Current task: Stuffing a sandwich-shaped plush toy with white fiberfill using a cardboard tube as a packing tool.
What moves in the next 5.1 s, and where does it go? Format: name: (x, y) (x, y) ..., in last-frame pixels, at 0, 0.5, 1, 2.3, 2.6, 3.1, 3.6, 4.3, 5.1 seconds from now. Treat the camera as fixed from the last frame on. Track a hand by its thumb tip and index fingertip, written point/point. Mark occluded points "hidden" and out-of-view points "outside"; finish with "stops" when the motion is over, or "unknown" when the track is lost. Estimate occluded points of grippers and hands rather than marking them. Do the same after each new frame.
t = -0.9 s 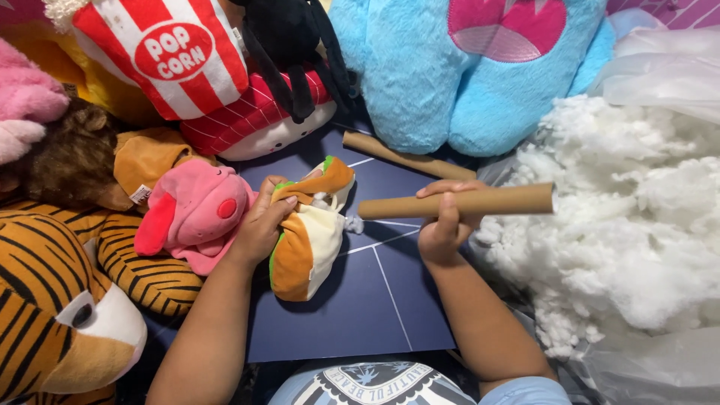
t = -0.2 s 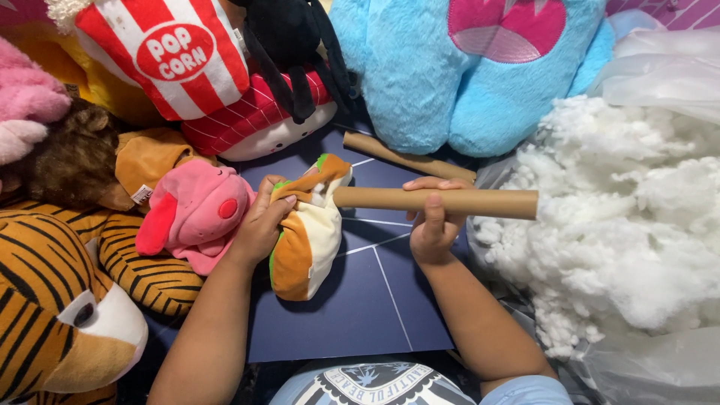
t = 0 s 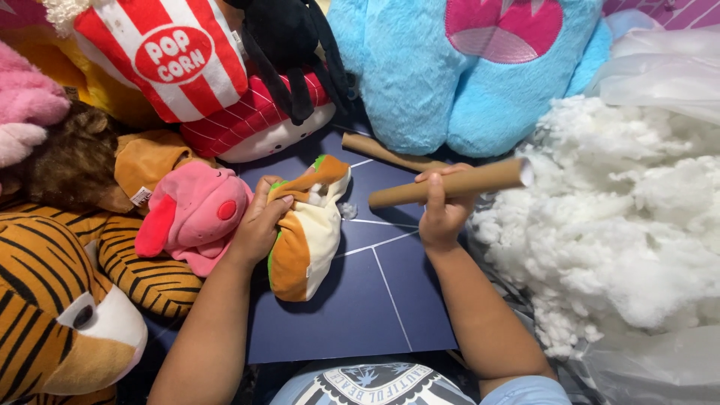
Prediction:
sandwich-shaped plush toy: (307, 230) (306, 229) (284, 212) (324, 259) (346, 258) (359, 269) (361, 233) (343, 230) (348, 241)
brown cardboard tube: (448, 186) (412, 178) (385, 214) (399, 219) (409, 211) (411, 215) (574, 160) (473, 169) (417, 186)
left hand: (286, 198)/(284, 191) (279, 196)/(275, 189) (253, 183)/(244, 170) (309, 224)/(305, 210) (314, 234)/(334, 218) (351, 231)/(339, 228) (342, 220)/(337, 196) (307, 200)/(313, 199) (378, 302)/(368, 275)
right hand: (437, 172)/(442, 172) (414, 167)/(412, 165) (358, 207)/(370, 191) (361, 235)/(354, 190) (385, 230)/(369, 193) (389, 238)/(368, 203) (574, 162)/(557, 146) (467, 182)/(451, 165) (381, 190)/(376, 163)

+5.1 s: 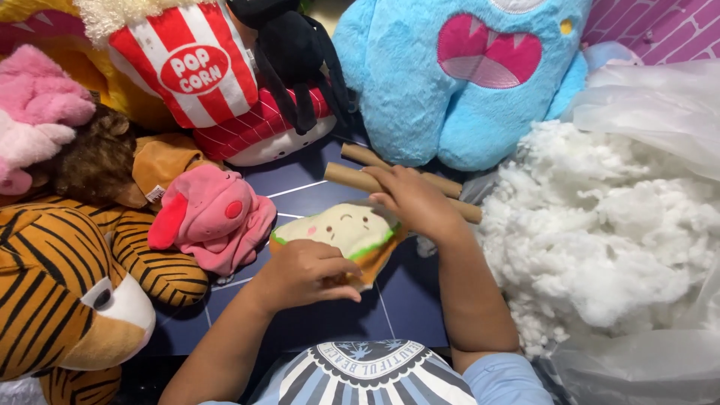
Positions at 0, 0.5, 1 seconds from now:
sandwich-shaped plush toy: (340, 241) (346, 252) (332, 261)
brown cardboard tube: (403, 194) (381, 197) (381, 197)
left hand: (364, 296)/(357, 272) (329, 274)/(301, 231) (326, 281)/(302, 240)
right hand: (372, 196)/(369, 171) (313, 247)/(311, 217) (349, 206)/(345, 189)

